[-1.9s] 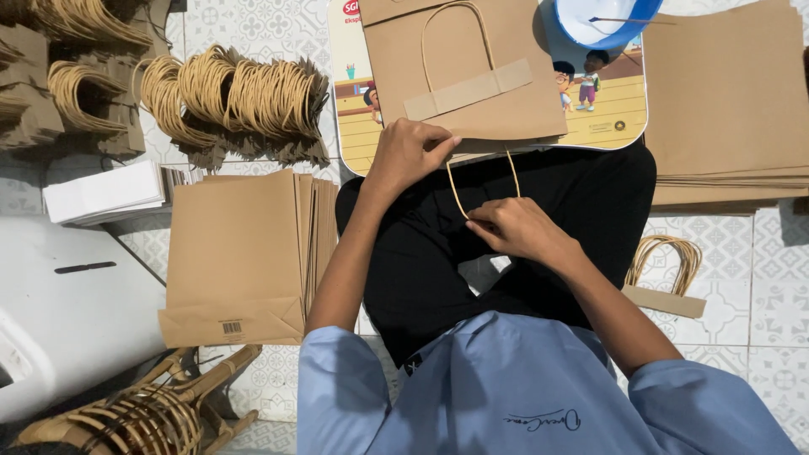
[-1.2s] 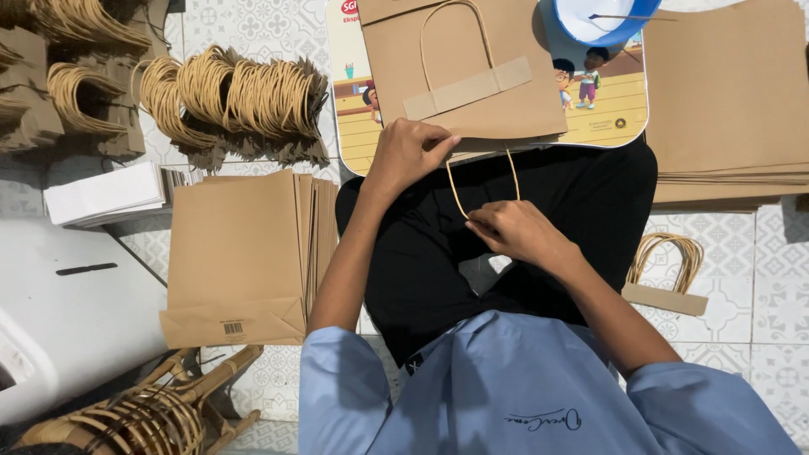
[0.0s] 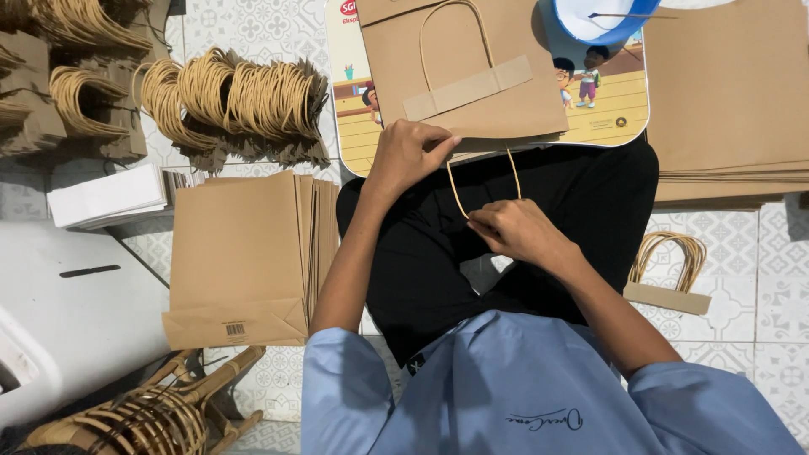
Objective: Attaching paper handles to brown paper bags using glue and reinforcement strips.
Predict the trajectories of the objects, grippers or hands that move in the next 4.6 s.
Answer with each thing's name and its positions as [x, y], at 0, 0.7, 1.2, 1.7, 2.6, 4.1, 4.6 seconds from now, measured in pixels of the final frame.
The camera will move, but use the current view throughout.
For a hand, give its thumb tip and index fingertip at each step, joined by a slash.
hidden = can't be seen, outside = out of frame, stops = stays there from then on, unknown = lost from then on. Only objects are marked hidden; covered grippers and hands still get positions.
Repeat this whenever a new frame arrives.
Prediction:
brown paper bag: [463, 64] [461, 66] [462, 69] [456, 58] [453, 44] [463, 44] [466, 41]
left hand: [452, 143]/[450, 144] [451, 144]/[450, 144] [447, 159]/[449, 151] [433, 156]/[433, 140] [431, 157]/[431, 123] [443, 155]/[457, 127] [428, 159]/[438, 130]
right hand: [474, 226]/[483, 230] [474, 227]/[478, 226] [489, 205]/[489, 190] [515, 139]/[509, 120] [446, 169]/[434, 125] [489, 174]/[481, 130] [474, 169]/[460, 124]

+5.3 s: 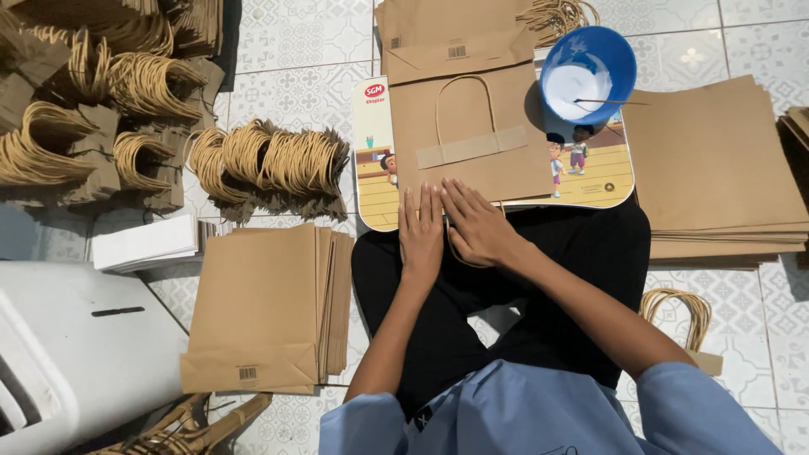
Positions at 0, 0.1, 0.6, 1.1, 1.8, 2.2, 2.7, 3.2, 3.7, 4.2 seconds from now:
twisted paper handle with reinforcement strip: [473, 236] [473, 236] [474, 235] [475, 234] [485, 231] [488, 228] [485, 230] stops
left hand: [431, 210]/[437, 189] [432, 210]/[437, 188] [432, 208]/[438, 187] [433, 209]/[438, 188] [441, 219]/[451, 194] [443, 218]/[450, 194] [449, 219]/[446, 198] [445, 216]/[447, 190] [455, 215]/[453, 199] [440, 210]/[444, 182]
right hand: [454, 231]/[444, 192] [452, 231]/[440, 192] [486, 235]/[473, 199] [471, 231]/[456, 200] [466, 224]/[454, 194] [461, 223]/[451, 190] [478, 224]/[466, 193] [461, 215]/[451, 184] [468, 224]/[460, 193] [449, 229]/[446, 195]

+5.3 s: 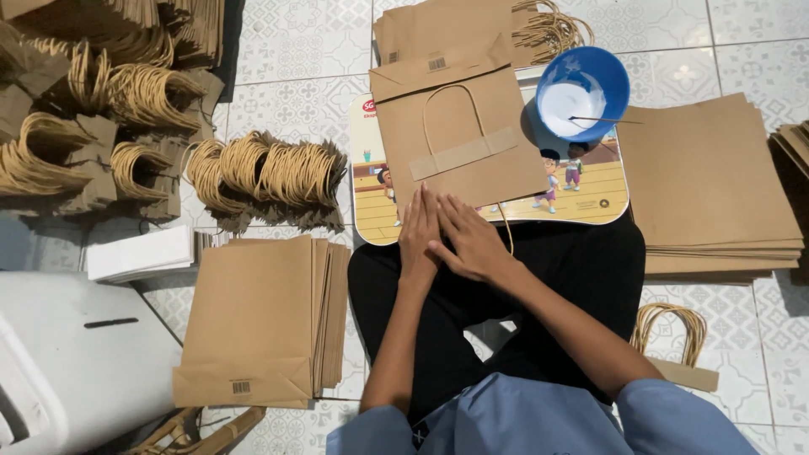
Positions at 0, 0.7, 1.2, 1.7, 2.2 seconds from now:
right hand: [431, 246]/[438, 209] [491, 220]/[502, 187] [431, 241]/[442, 201] [433, 241]/[449, 204] [487, 226]/[497, 189]

